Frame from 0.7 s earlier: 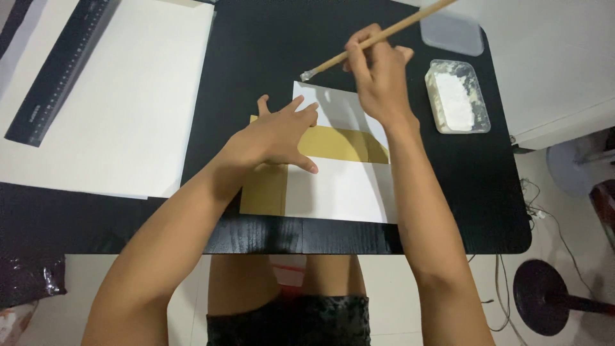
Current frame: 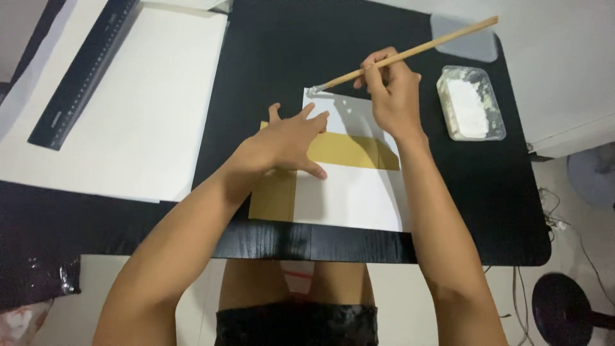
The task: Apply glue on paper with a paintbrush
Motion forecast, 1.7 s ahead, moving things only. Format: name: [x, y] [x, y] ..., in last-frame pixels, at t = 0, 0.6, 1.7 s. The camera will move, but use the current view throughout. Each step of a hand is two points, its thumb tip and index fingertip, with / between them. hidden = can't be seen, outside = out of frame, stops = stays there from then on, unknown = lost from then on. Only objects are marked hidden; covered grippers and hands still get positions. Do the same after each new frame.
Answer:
wooden paintbrush: [404, 55] [438, 81] [410, 94]
right hand: [368, 62]/[363, 72] [412, 78]/[403, 85] [385, 91]/[383, 93]

